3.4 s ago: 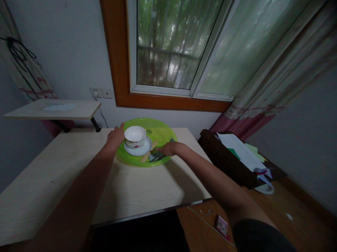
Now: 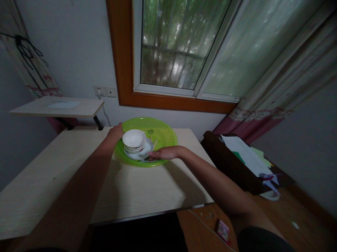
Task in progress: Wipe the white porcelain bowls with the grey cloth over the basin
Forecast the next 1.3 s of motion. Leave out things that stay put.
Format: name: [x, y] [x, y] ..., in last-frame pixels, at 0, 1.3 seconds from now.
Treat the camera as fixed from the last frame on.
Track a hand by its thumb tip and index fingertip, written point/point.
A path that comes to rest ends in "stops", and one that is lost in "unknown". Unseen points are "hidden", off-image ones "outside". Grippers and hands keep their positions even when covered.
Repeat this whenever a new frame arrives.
grey cloth: [147, 159] [171, 132]
right hand: [147, 154]/[148, 163] [164, 143]/[168, 141]

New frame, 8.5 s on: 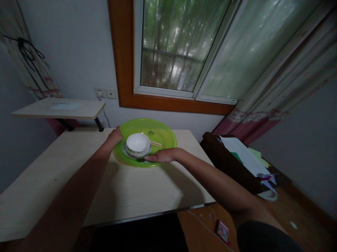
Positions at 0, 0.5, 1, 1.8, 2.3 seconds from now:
grey cloth: [143, 160] [163, 145] [169, 135] [169, 137] [146, 164]
right hand: [143, 160]/[148, 163] [160, 150]/[165, 152] [165, 145]/[170, 146] [171, 148]/[170, 148] [148, 165]/[145, 168]

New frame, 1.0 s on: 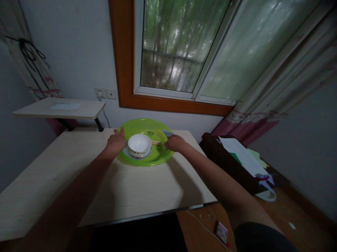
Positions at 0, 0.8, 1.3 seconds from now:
grey cloth: [168, 135] [168, 137] [146, 164]
right hand: [164, 145]/[169, 146] [170, 149]/[170, 149] [147, 165]/[145, 168]

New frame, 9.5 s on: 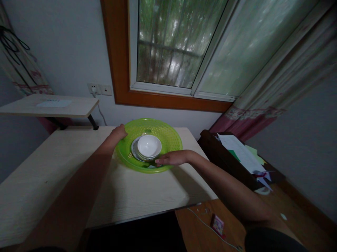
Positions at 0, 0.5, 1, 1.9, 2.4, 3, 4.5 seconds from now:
grey cloth: [153, 165] [168, 132] [166, 133] [165, 155] [169, 137] [170, 142] [168, 136]
right hand: [156, 162]/[156, 168] [168, 141]/[168, 142] [168, 142]/[167, 141] [161, 156]/[168, 161] [168, 145]/[174, 147] [173, 142]/[171, 151] [166, 145]/[170, 148]

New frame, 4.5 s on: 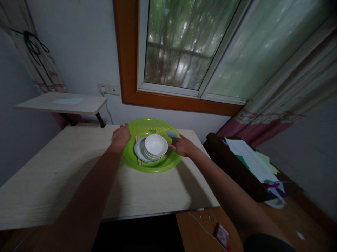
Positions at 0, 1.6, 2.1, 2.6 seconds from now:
grey cloth: [172, 137] [151, 164] [167, 155] [151, 164]
right hand: [169, 146]/[173, 150] [152, 163]/[156, 166] [168, 162]/[169, 164] [152, 169]/[148, 169]

